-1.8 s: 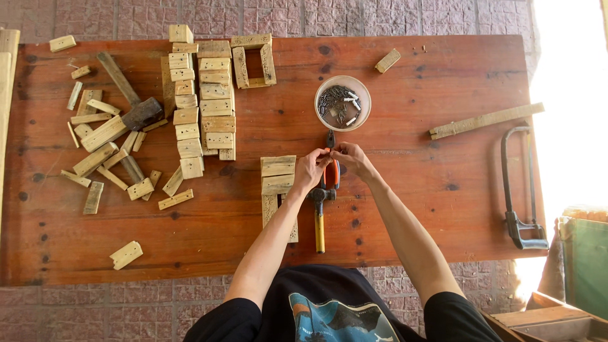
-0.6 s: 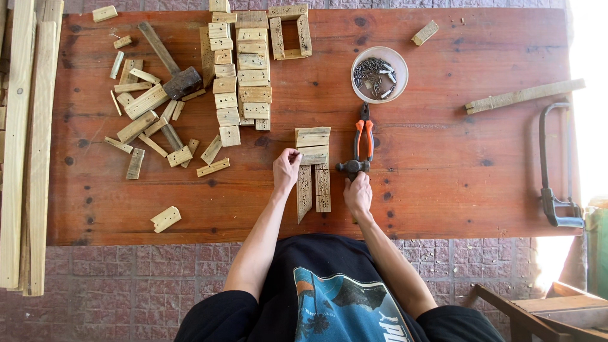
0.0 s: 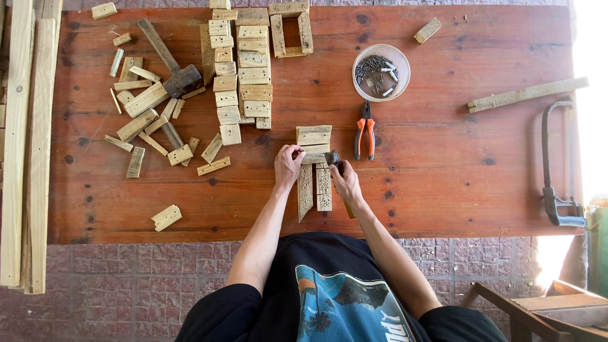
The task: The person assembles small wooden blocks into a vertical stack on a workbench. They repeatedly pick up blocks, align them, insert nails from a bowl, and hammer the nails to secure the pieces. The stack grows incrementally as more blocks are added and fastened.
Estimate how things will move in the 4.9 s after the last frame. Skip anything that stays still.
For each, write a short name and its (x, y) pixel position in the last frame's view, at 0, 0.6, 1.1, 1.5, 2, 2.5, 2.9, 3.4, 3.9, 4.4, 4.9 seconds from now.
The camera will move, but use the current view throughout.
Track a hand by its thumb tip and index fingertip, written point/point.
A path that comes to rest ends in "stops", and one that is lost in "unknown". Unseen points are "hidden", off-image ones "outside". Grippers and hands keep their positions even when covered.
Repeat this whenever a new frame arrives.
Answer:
yellow-handled hammer: (338, 177) (325, 162) (322, 162) (321, 164) (324, 162) (323, 163) (322, 166) (323, 162) (317, 167) stops
left hand: (304, 154)/(302, 153) (304, 154)/(303, 153) (305, 155)/(303, 152) (305, 154)/(303, 152) (305, 155)/(303, 153) (305, 158)/(301, 153) (305, 158)/(301, 135) stops
right hand: (331, 166)/(333, 166) (318, 147)/(318, 155) (316, 149)/(316, 158) (314, 149)/(314, 158) (319, 148)/(317, 156) (314, 150)/(315, 160) (316, 150)/(314, 158) (317, 149)/(318, 155) (308, 156)/(311, 160) stops

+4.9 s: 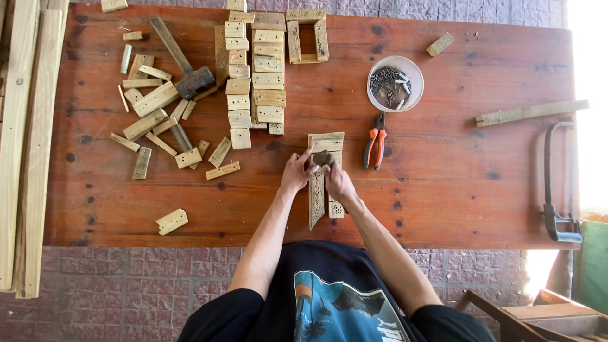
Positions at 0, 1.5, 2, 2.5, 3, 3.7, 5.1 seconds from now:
yellow-handled hammer: (332, 177) (366, 194) stops
notched pale wooden block with holes: (172, 221) (172, 221) (172, 221) (172, 221) (172, 221) (172, 221) (197, 209)
left hand: (319, 167)/(312, 143) (319, 160)/(310, 142) (331, 164)/(310, 141) (329, 163)/(303, 149) (318, 186)/(306, 177) (223, 203)/(223, 199) (189, 225)/(174, 200)
right hand: (324, 165)/(327, 168) (362, 192)/(373, 186) (361, 194)/(372, 188) (363, 193)/(374, 188) (338, 195)/(342, 191) (239, 199)/(244, 198) (202, 220)/(199, 200)

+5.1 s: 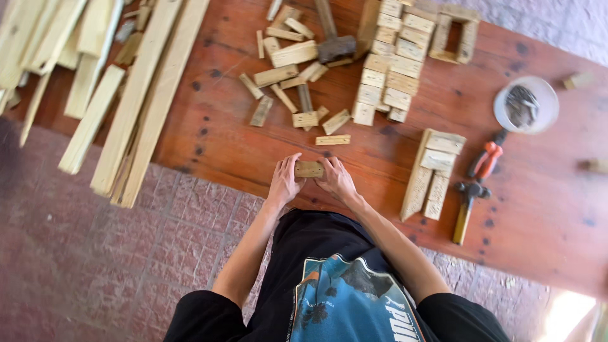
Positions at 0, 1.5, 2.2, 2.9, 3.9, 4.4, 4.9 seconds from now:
notched pale wooden block with holes: (309, 169) (434, 178) (447, 184) (434, 180) stops
left hand: (304, 181)/(301, 154) (428, 187)/(430, 170) (443, 186)/(436, 186) (437, 183)/(429, 187) (431, 184)/(425, 171) (436, 186)/(424, 176) (498, 154)/(483, 158)
right hand: (315, 181)/(317, 161) (444, 190)/(455, 175) (461, 181)/(464, 167) (444, 195)/(452, 178) (447, 190)/(456, 175) (453, 190)/(463, 176) (509, 153)/(512, 153)

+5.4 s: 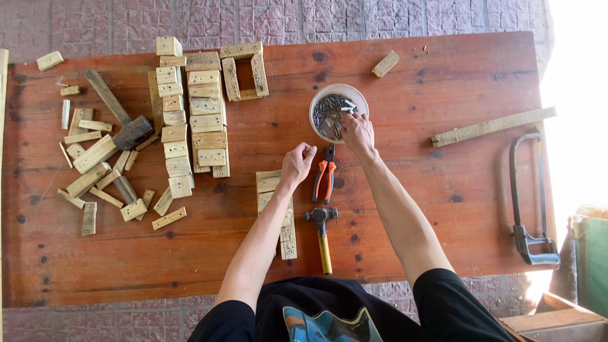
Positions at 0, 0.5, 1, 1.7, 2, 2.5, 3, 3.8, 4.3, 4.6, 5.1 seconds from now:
yellow-handled hammer: (322, 232) (322, 232) (322, 232) (322, 232) (322, 232) (322, 232) (322, 232) (324, 232) (309, 239) (306, 236) (305, 236)
small metal nail: hidden hidden hidden (289, 210) (280, 227) (287, 219) stops
left hand: (316, 147)/(312, 154) (321, 145)/(317, 154) (316, 149)/(313, 156) (287, 216)/(287, 213) (279, 231)/(280, 227) (285, 225)/(286, 221) (285, 220)/(287, 218) stops
right hand: (342, 128)/(343, 123) (336, 119)/(336, 117) (337, 118)/(339, 117) (291, 207)/(296, 205) (285, 228)/(289, 226) (288, 222)/(293, 219) (298, 223)/(303, 223) (315, 234)/(328, 226) (303, 228)/(299, 231) (298, 223)/(298, 230) (297, 223)/(298, 229)

